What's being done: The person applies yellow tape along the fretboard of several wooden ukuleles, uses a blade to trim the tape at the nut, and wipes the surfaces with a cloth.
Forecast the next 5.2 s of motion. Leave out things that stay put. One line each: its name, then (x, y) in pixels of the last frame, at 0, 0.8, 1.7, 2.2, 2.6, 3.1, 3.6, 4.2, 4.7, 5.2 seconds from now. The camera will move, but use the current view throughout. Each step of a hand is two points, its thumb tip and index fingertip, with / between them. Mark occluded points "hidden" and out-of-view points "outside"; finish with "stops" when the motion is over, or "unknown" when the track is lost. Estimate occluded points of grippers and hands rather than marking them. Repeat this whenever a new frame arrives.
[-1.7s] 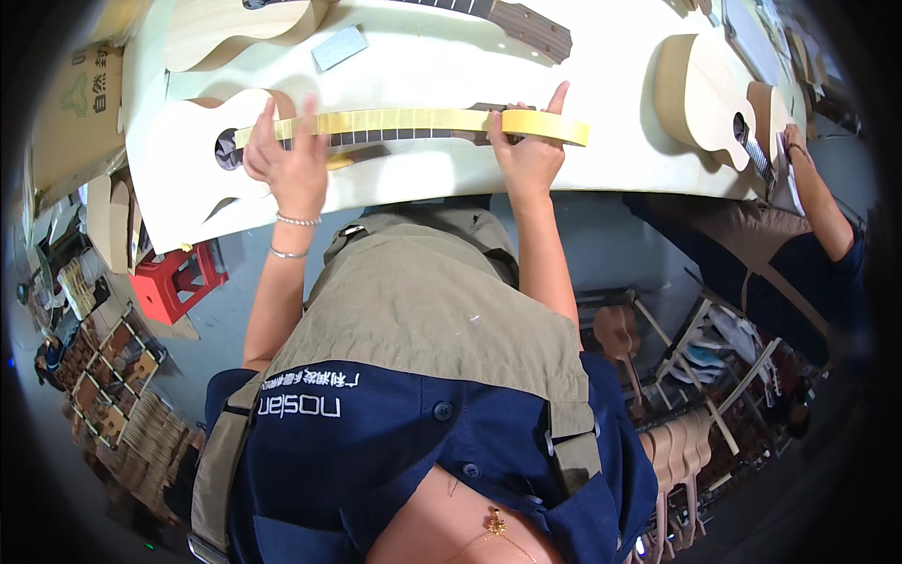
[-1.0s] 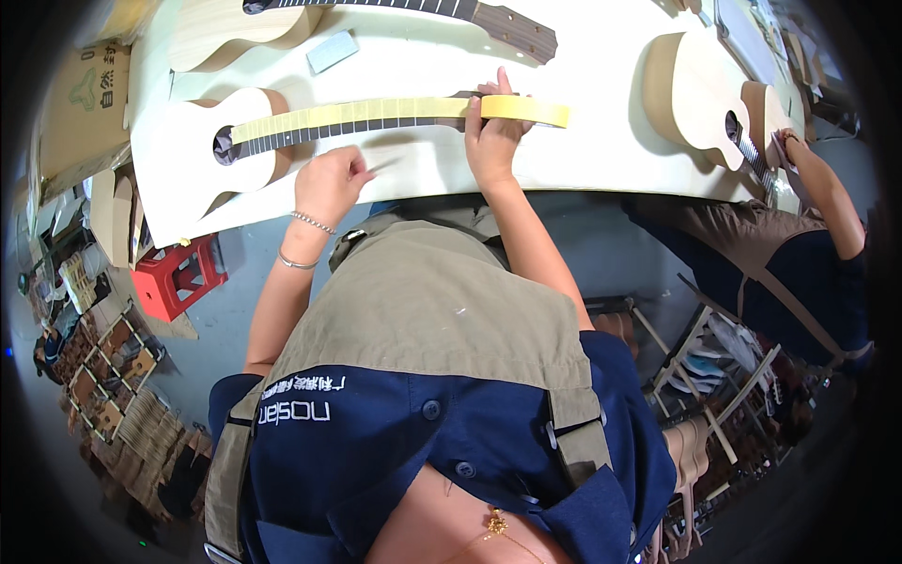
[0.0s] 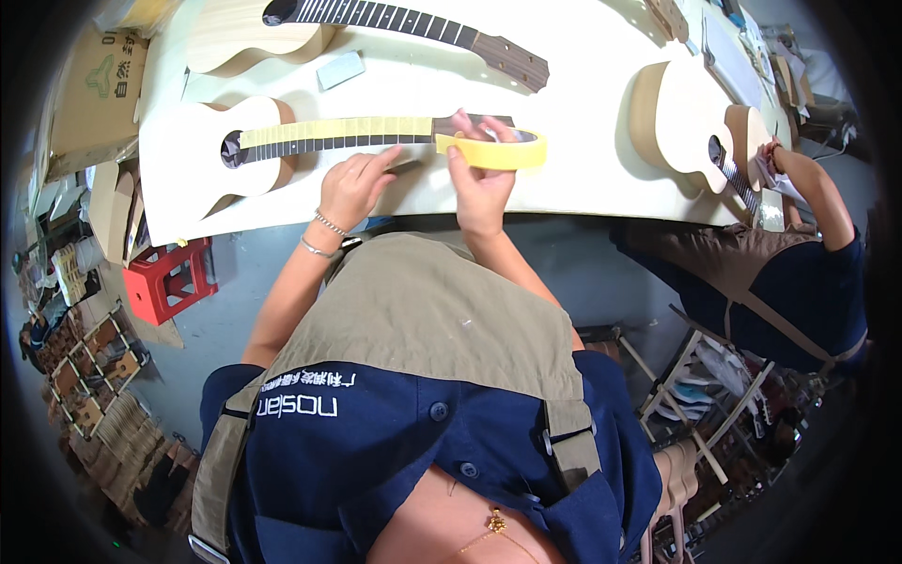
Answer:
yellow masking tape roll: (505, 148) (541, 139) (540, 144) (539, 146) (532, 145) (513, 158) (540, 109) (575, 81) (578, 88) (573, 89)
blade with yellow taped handle: (402, 168) (390, 182) (390, 182) (397, 178) (422, 134) (423, 139) (410, 113) (393, 83) stops
left hand: (394, 172)/(401, 146) (253, 147)/(247, 148) (301, 177)/(265, 139) (392, 194)/(395, 177) (425, 146)/(415, 114) (424, 150)/(417, 114) (435, 93)/(434, 76) (286, 19)/(282, 17) (294, 15)/outside (335, 44)/(328, 1)
right hand: (448, 151)/(477, 118) (489, 135)/(540, 99) (488, 127)/(565, 108) (485, 130)/(529, 110) (481, 131)/(510, 109) (447, 152)/(462, 127) (499, 91)/(539, 71) (526, 76)/(586, 54) (537, 67)/(610, 67) (528, 68)/(604, 69)

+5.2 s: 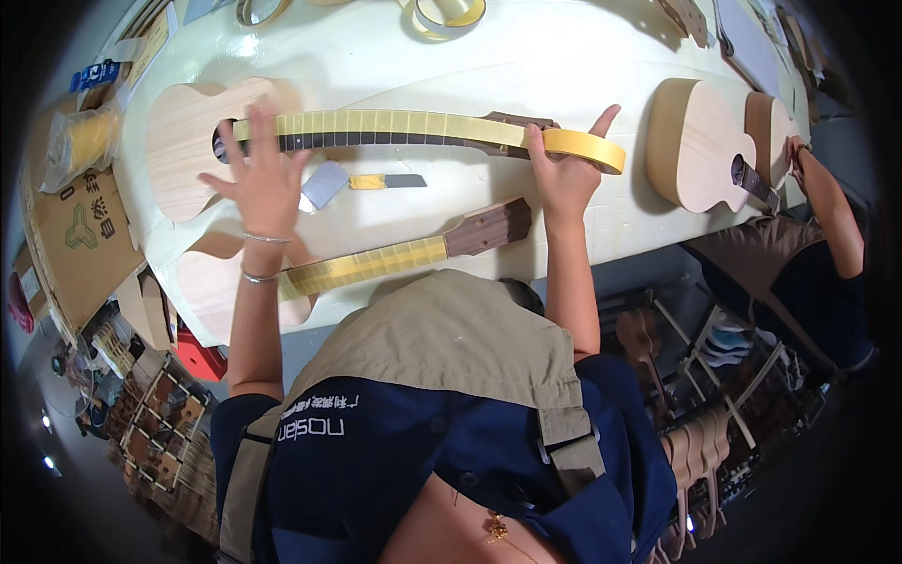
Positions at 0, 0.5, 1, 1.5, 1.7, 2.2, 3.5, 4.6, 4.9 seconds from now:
yellow masking tape roll: (585, 149) (579, 154) (576, 155) (526, 193) (483, 244) (544, 174) (562, 141) (554, 143) (556, 146)
blade with yellow taped handle: (388, 180) (397, 178) (448, 138) (447, 128) (448, 130) (428, 174) (428, 174) (442, 132) (444, 132)
left hand: (307, 149)/(276, 106) (396, 181)/(399, 163) (452, 145)/(439, 107) (448, 142)/(441, 103) (448, 137)/(444, 100) (434, 177)/(429, 148) (284, 159)/(234, 123) (449, 138)/(440, 110) (452, 135)/(444, 99)
right hand: (532, 131)/(618, 114) (520, 134)/(588, 112) (523, 133)/(557, 108) (449, 203)/(451, 186) (415, 252)/(420, 249) (534, 181)/(570, 150) (507, 131)/(599, 108) (501, 131)/(553, 97) (498, 137)/(535, 103)

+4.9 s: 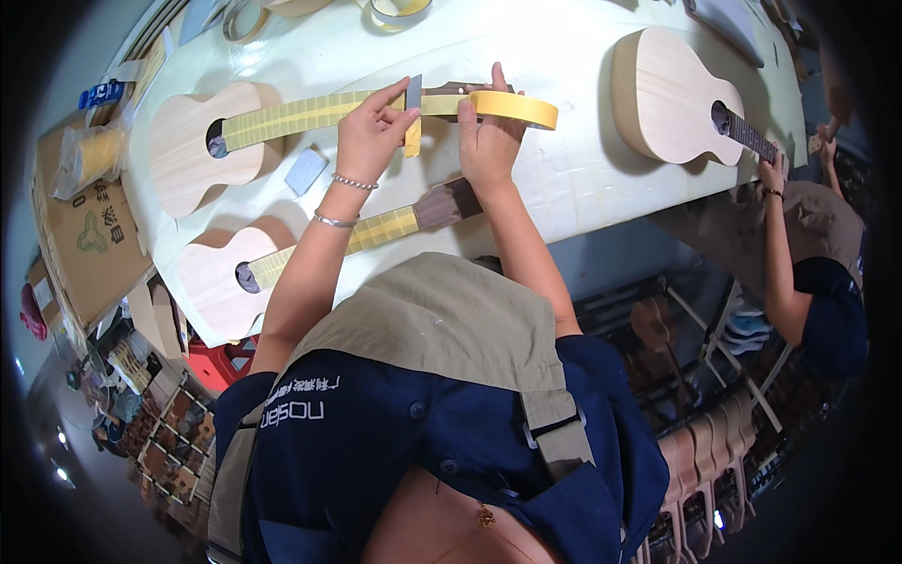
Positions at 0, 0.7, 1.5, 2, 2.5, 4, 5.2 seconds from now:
yellow masking tape roll: (516, 110) (483, 30) stops
blade with yellow taped handle: (413, 114) (393, 169) stops
small gray-blue wiping pad: (306, 171) (306, 171) (276, 183) (245, 127) (337, 59) (258, 238) (322, 181)
pale wooden ukulele: (271, 269) (271, 269) (271, 269) (271, 269) (271, 269) (271, 269) (278, 241)
left hand: (417, 113)/(408, 83) (444, 100)/(432, 47) (220, 123)/(190, 108) unknown
right hand: (455, 106)/(491, 73) (443, 85)/(435, 58) (299, 194)/(270, 183) (257, 142)/(249, 137) (339, 68)/(333, 58) (278, 251)/(266, 252) (357, 198)/(355, 191)

